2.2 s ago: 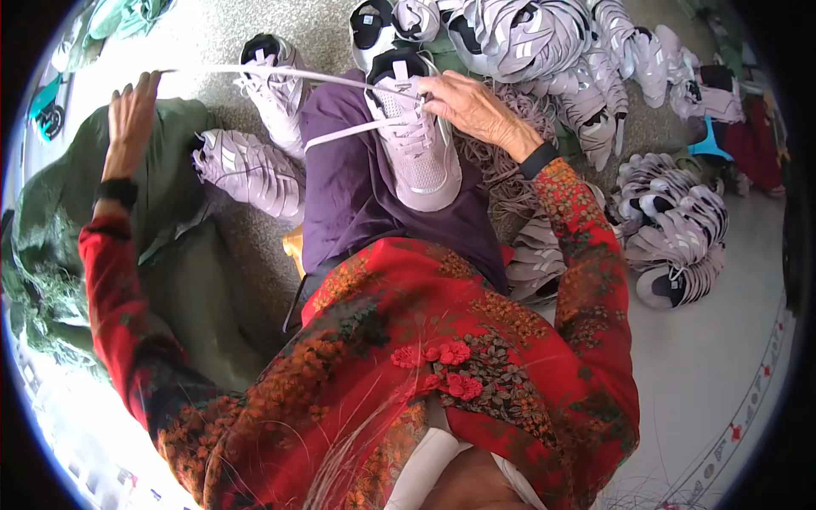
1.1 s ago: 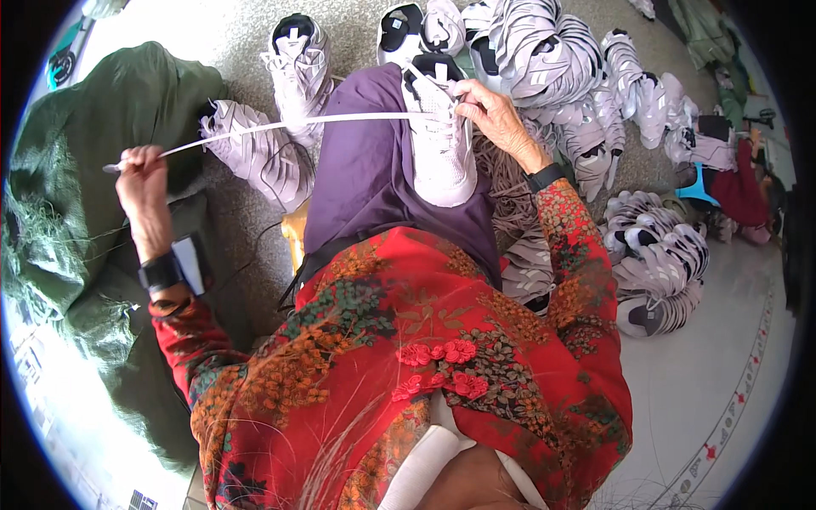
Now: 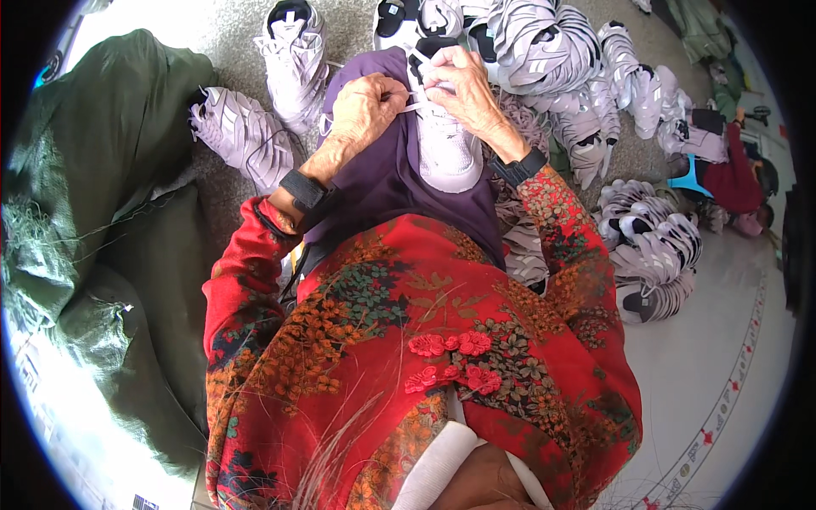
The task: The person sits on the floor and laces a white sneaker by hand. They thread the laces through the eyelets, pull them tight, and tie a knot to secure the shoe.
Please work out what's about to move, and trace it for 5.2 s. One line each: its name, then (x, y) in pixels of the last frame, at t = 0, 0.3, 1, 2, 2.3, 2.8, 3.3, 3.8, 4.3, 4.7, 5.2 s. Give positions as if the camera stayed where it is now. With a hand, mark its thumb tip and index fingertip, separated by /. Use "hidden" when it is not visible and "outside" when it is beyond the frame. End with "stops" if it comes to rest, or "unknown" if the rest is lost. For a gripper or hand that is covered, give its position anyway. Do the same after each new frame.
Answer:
pale lilac shoelace: (411, 107) (415, 104) (530, 77) (573, 64) (497, 33) (529, 62) (370, 90) (313, 96) (372, 86) (410, 100) (413, 101)
left hand: (402, 98)/(400, 95) (411, 93)/(409, 90) (411, 103)/(410, 93) (413, 103)/(421, 105) (442, 96)/(459, 78) (466, 112)/(450, 121) (262, 111)/(259, 108) (158, 140)/(167, 141) (313, 79)/(314, 83) (399, 92)/(396, 87) (398, 94)/(399, 94)
right hand: (430, 92)/(431, 84) (428, 94)/(428, 89) (654, 78)/(657, 77) (738, 73)/(731, 76) unknown

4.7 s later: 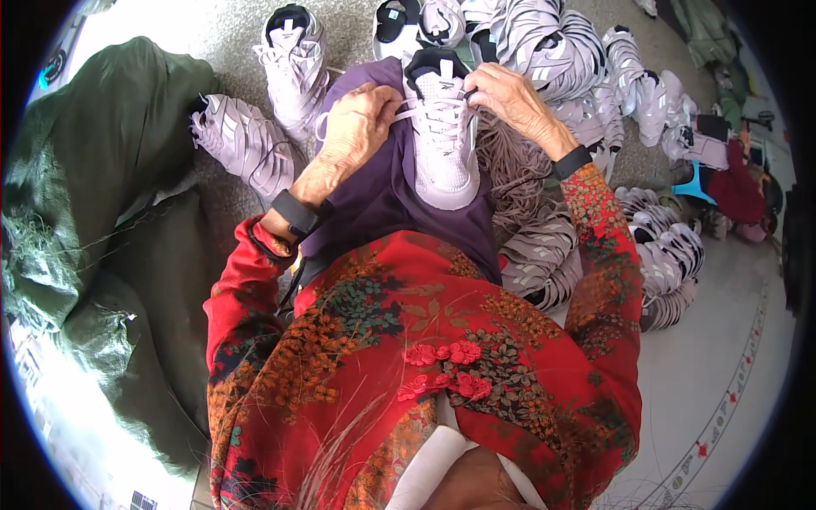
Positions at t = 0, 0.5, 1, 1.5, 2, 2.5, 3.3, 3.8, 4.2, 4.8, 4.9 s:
pale lilac sneaker: (442, 133) (440, 133) (440, 133) (444, 136) (443, 136) (442, 129) (445, 141) (442, 134) (442, 134) outside outside
pale lilac shoelace: (405, 112) (408, 113) (402, 112) (396, 113) (397, 120) (473, 114) (433, 132) (426, 120) (430, 130) outside outside
left hand: (394, 104)/(391, 99) (393, 106)/(395, 106) (401, 96)/(398, 94) (401, 103)/(407, 86) (405, 106)/(407, 90) (409, 125)/(411, 106) (450, 98)/(454, 87) (404, 96)/(406, 92) (406, 159)/(404, 152) (404, 154)/(402, 147) (409, 145)/(406, 138)
right hand: (474, 100)/(473, 86) (471, 97)/(470, 85) (469, 98)/(467, 85) (428, 91)/(429, 87) (422, 95)/(416, 89) (535, 126)/(537, 125) (468, 99)/(470, 89) (467, 88)/(470, 86) (399, 92)/(426, 64) outside unknown

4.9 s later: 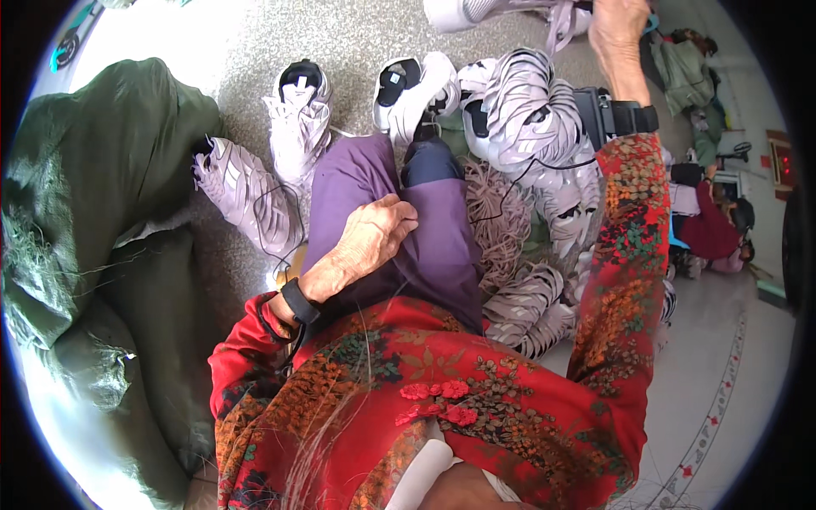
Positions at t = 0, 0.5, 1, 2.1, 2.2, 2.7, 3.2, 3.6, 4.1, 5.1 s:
pale lilac sneaker: (504, 10) outside (665, 59) hidden hidden hidden hidden hidden hidden hidden
pale lilac shoelace: (561, 25) (709, 35) (678, 135) hidden hidden hidden hidden hidden hidden hidden
pale lilac sneaker: (418, 99) (460, 42) (433, 76) (455, 197) (460, 205) (453, 218) (468, 201) (460, 196) (458, 207) (442, 201)
pale lilac shoelace: hidden hidden hidden hidden hidden hidden hidden (493, 207) (512, 207) (493, 237)
left hand: (414, 221)/(411, 214) (446, 65)/(468, 103) (393, 51)/(401, 43) (447, 159)/(459, 139) (436, 168)/(451, 149) (449, 181)/(463, 158) (445, 199)/(456, 170) (443, 205)/(455, 177) (447, 195)/(458, 169) (381, 243)/(371, 247)

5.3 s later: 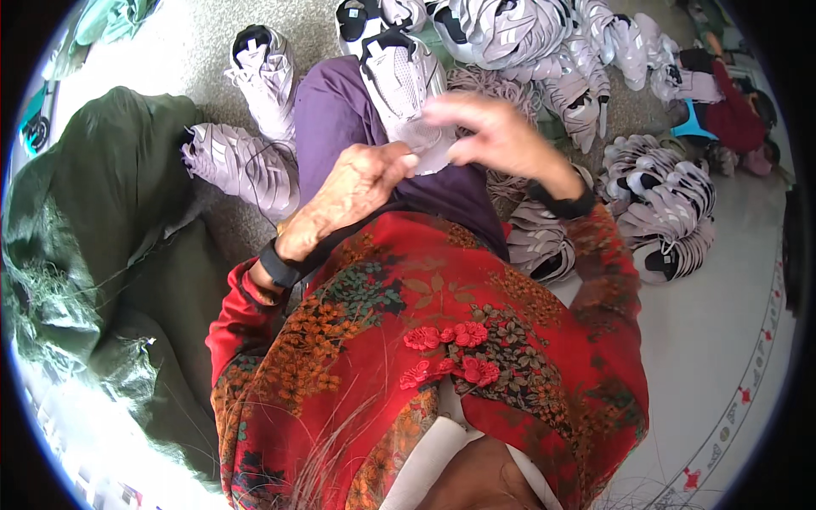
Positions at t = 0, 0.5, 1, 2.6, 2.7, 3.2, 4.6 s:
pale lilac shoelace: (421, 148) (408, 142) (415, 110) (417, 109) (417, 110) (412, 110) (386, 112)
left hand: (409, 157)/(401, 165) (402, 147)/(401, 155) (398, 116)/(404, 103) (402, 113)/(404, 107) (402, 113)/(404, 107) (404, 113)/(404, 105) (248, 107)/(258, 105)
right hand: (462, 145)/(443, 110) (417, 154)/(407, 134) (430, 107)/(432, 103) (430, 107)/(432, 103) (431, 107)/(436, 105) (418, 104)/(421, 100) (474, 80)/(476, 85)

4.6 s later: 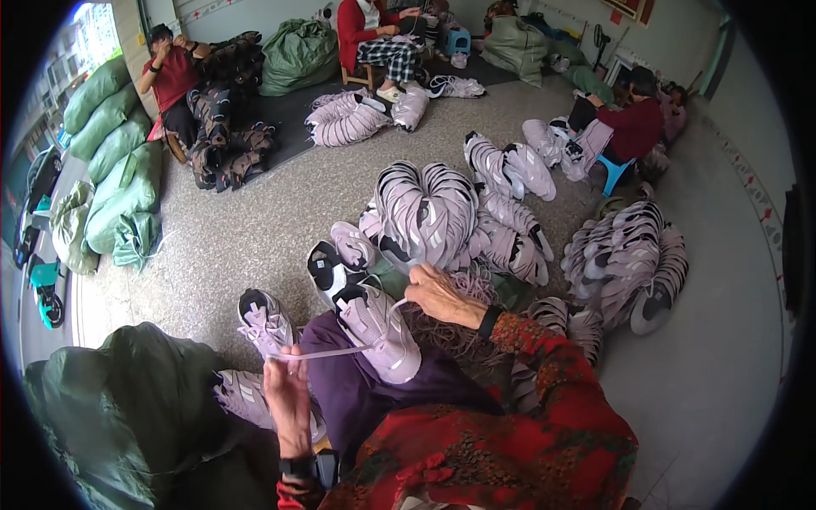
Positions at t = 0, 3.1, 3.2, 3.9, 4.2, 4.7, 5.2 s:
pale lilac shoelace: (363, 347) hidden (321, 361) (239, 250) (375, 352) (371, 364) (359, 356)

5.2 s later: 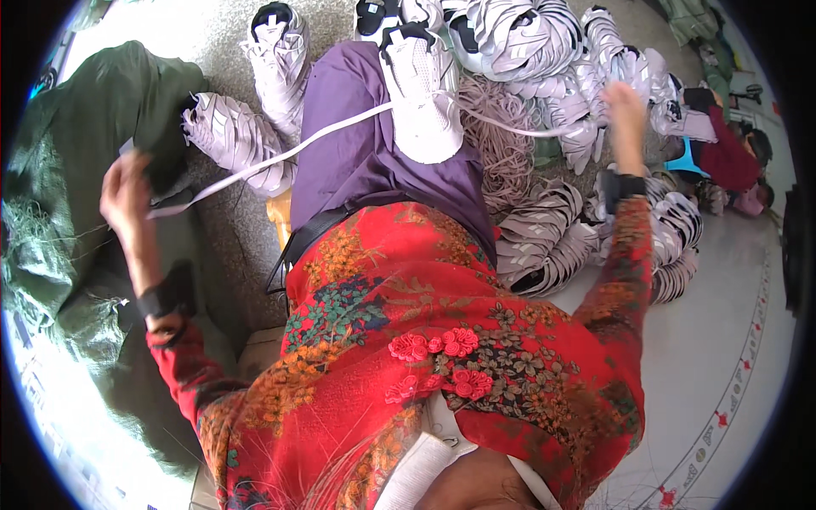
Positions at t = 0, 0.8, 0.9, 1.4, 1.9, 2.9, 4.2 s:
pale lilac shoelace: (389, 107) (418, 102) (418, 103) (413, 106) (417, 104) (414, 103) (413, 118)
left hand: (132, 161)/(133, 152) (392, 99)/(388, 100) (393, 100)/(389, 101) (386, 100)/(381, 104) (394, 114)/(393, 108) (397, 101)/(405, 79) (411, 108)/(410, 103)
right hand: (612, 87)/(610, 82) (446, 98)/(452, 95) (445, 104)/(450, 104) (452, 98)/(458, 99) (443, 96)/(449, 94) (444, 92)/(436, 83) (449, 105)/(457, 104)

